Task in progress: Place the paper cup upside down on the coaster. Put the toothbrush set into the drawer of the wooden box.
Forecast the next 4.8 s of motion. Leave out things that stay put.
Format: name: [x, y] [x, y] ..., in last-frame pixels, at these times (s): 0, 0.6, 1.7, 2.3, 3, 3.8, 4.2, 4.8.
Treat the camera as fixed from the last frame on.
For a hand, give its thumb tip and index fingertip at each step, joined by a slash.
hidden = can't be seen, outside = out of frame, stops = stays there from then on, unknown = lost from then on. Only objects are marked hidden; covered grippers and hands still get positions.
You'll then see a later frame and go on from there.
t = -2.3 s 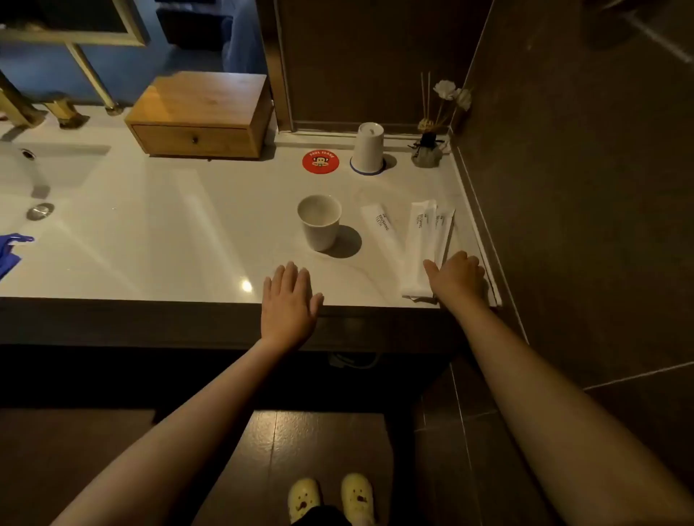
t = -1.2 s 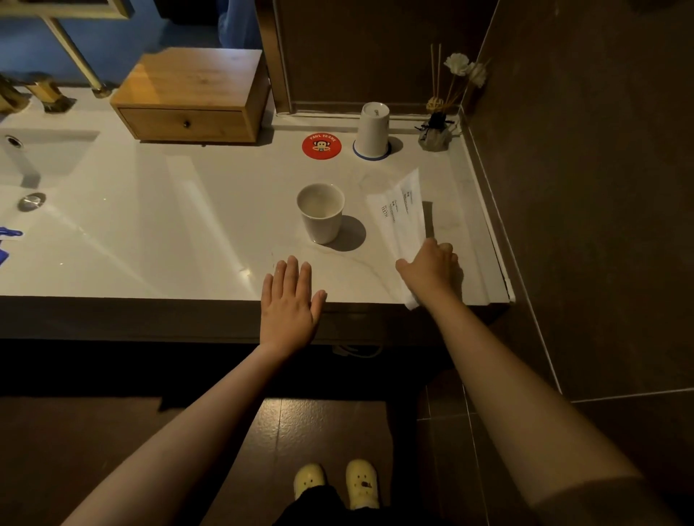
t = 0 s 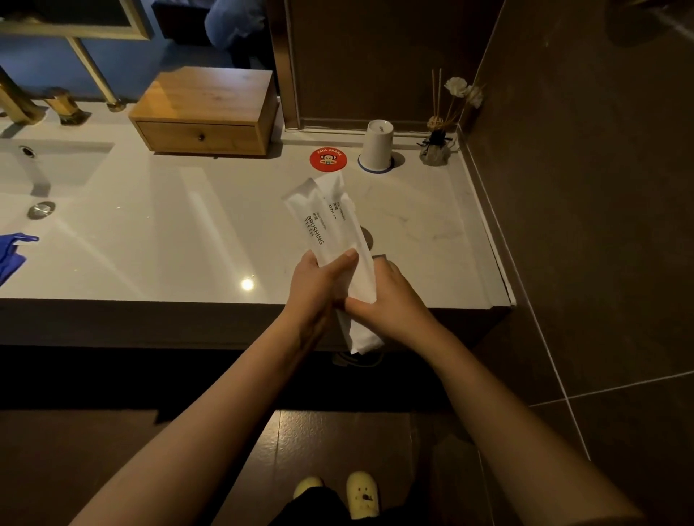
white paper cup: hidden [335, 219] [343, 147] [329, 144] stops
white toothbrush packet: [334, 264] [243, 265] [284, 171] [273, 169] [261, 174] [264, 174] [256, 169] [191, 202]
left hand: [353, 253]/[348, 246] [257, 248]/[256, 241] [290, 156]/[275, 152] [278, 157]/[263, 154] [266, 162]/[252, 160] [269, 163]/[255, 161] [265, 160]/[251, 155] [195, 187]/[193, 189]
right hand: [337, 297]/[360, 267] [316, 245]/[342, 218] [341, 154]/[351, 145] [325, 143]/[332, 117] [317, 148]/[336, 129] [318, 151]/[337, 130] [272, 164]/[280, 160] [206, 202]/[210, 202]

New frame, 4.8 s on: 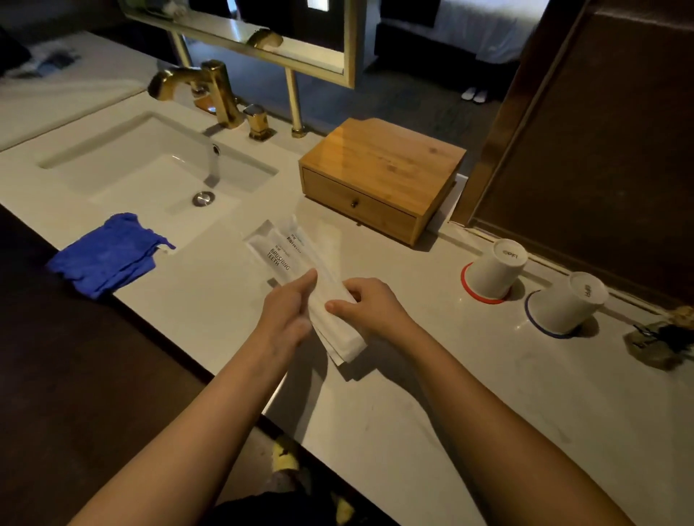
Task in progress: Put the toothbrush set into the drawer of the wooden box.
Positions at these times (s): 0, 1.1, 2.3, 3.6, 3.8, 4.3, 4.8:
white toothbrush packet: [307, 290] [257, 230] [242, 210] [257, 210] [259, 210] [270, 214] [251, 212]
white toothbrush packet: hidden hidden hidden hidden hidden [290, 205] [333, 219]
wooden box drawer: [356, 204] [347, 201] [308, 223] [285, 231] [284, 229] [265, 209] [265, 209]
left hand: [319, 274]/[317, 268] [266, 215]/[264, 212] [250, 193]/[243, 188] [267, 193]/[261, 185] [266, 194]/[260, 184] [284, 199]/[283, 187] [258, 193]/[250, 190]
right hand: [321, 300]/[327, 294] [347, 208]/[339, 209] [339, 241]/[340, 244] [320, 266]/[321, 265] [320, 266]/[322, 265] [300, 218]/[300, 220] [369, 221]/[367, 217]

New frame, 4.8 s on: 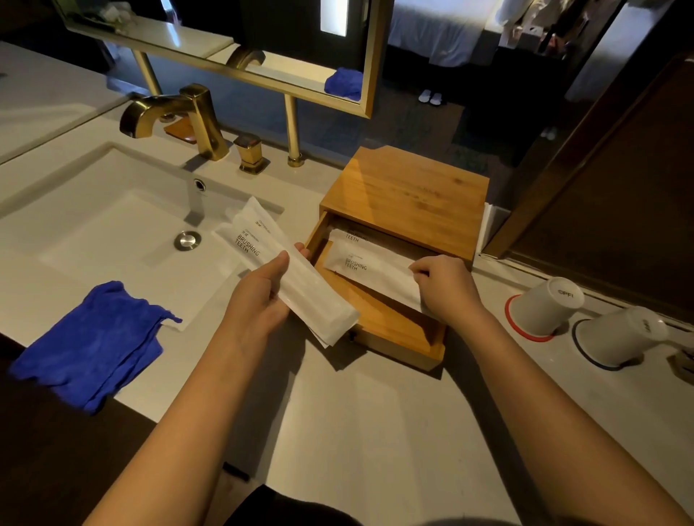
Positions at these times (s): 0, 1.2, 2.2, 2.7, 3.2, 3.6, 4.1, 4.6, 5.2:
white toothbrush packet: [286, 277] [293, 272] [313, 274] [305, 275] [276, 269] [281, 275] [286, 275] [287, 274] [316, 260]
white toothbrush packet: hidden hidden [339, 263] [352, 247] [364, 268] [365, 282] stops
left hand: [295, 256]/[281, 250] [299, 253]/[285, 245] [326, 255]/[328, 237] [316, 255]/[310, 236] [278, 243]/[271, 242] [281, 250]/[272, 245] [284, 251]/[280, 248] [286, 252]/[278, 247] [318, 243]/[313, 235]
right hand: [418, 271]/[410, 264] [370, 298]/[366, 269] [347, 277]/[344, 280] [372, 252]/[364, 251] [399, 274]/[391, 270] [402, 285]/[393, 283] [402, 285]/[388, 279] [394, 294]/[380, 281] [340, 274]/[339, 272]

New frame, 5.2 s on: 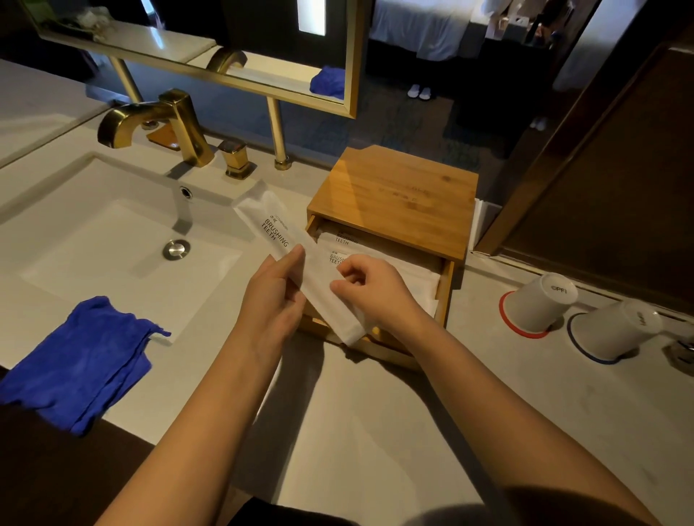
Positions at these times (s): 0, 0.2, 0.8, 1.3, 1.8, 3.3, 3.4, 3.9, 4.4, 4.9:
white toothbrush packet: [304, 267] [301, 262] [372, 285] [356, 313] [346, 315] [349, 307] [349, 307] [349, 307] hidden hidden
wooden box drawer: [363, 341] [363, 341] [363, 341] [363, 341] [363, 341] [336, 322] [337, 321] [353, 284] [368, 254] [378, 249]
left hand: [305, 249]/[299, 242] [302, 249]/[295, 241] [287, 262]/[290, 253] [287, 264]/[299, 258] [286, 264]/[300, 257] [350, 222]/[353, 193] [351, 223]/[354, 194] [357, 229]/[353, 192] stops
right hand: [328, 281]/[328, 278] [331, 273]/[326, 269] [399, 286]/[391, 276] [381, 310]/[368, 301] [383, 313]/[377, 307] [370, 329]/[366, 328] [371, 329]/[368, 329] [382, 295]/[386, 289] [369, 275]/[369, 287] [371, 253]/[368, 255]

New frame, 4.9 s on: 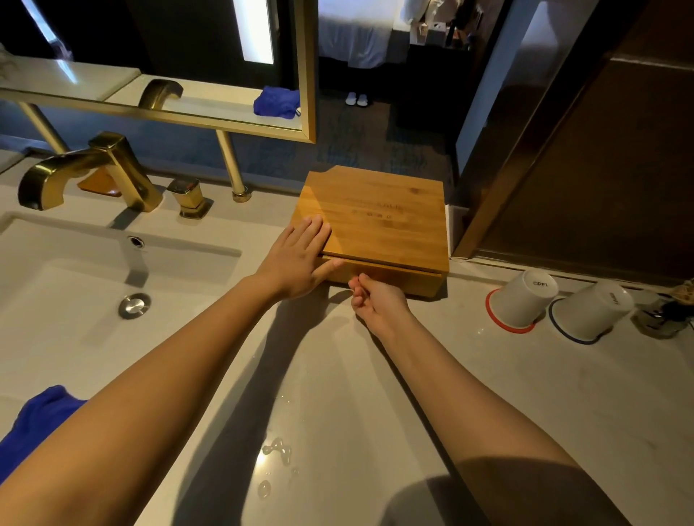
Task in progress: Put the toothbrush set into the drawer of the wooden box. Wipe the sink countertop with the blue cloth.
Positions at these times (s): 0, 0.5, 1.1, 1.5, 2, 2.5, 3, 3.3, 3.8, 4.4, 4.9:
blue cloth: [38, 421] [38, 421] [38, 421] [31, 492] [40, 517] outside outside outside [370, 408] [309, 360] [239, 321]
left hand: [338, 259]/[327, 220] [340, 265]/[326, 221] [183, 348]/[165, 303] [108, 452]/[73, 405] [86, 455]/[81, 429] [120, 448]/[132, 435] [317, 394]/[311, 373] [339, 381]/[330, 353] [125, 441]/[119, 409] [133, 441]/[114, 407] [131, 437]/[109, 401]
right hand: [356, 279]/[353, 281] [360, 271]/[354, 283] [347, 308]/[352, 304] [333, 384]/[349, 342] [331, 387]/[349, 344] [326, 386]/[336, 345] [321, 428]/[317, 355] [353, 392]/[345, 336] [363, 384]/[368, 342] [325, 358]/[343, 323] [267, 326]/[286, 293]

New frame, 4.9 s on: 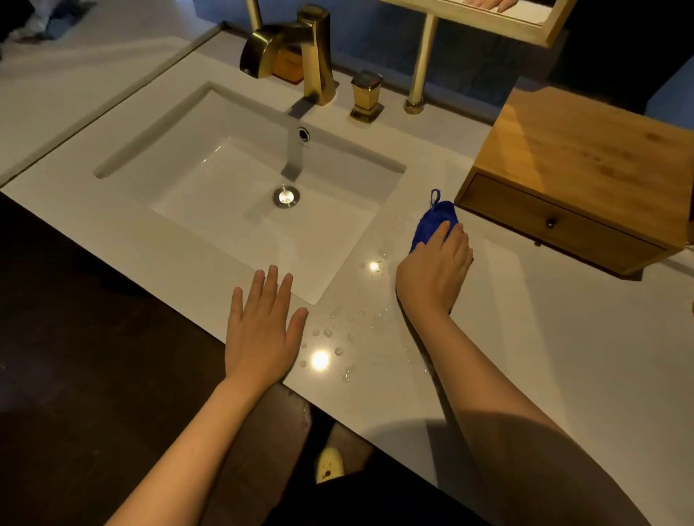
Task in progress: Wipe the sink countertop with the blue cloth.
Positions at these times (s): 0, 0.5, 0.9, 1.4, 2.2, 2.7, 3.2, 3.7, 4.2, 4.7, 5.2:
blue cloth: [434, 233] [384, 212] [370, 261] [444, 303] [399, 299] [312, 269] [297, 298] [289, 302] [211, 257] [204, 258] [210, 304]
left hand: [301, 306]/[284, 271] [300, 306]/[284, 269] [300, 308]/[284, 271] [299, 306]/[285, 272] [301, 310]/[286, 274] [234, 285]/[246, 251] [188, 280]/[200, 244] [192, 279]/[202, 247] [189, 278]/[202, 243] [191, 278]/[202, 243] [227, 288]/[242, 261]
right hand: [423, 250]/[452, 221] [383, 222]/[389, 195] [382, 271]/[367, 246] [448, 311]/[441, 280] [381, 319]/[411, 290] [314, 287]/[324, 264] [325, 311]/[322, 287] [298, 319]/[323, 298] [227, 260]/[245, 249] [250, 223]/[287, 203] [271, 294]/[279, 277]

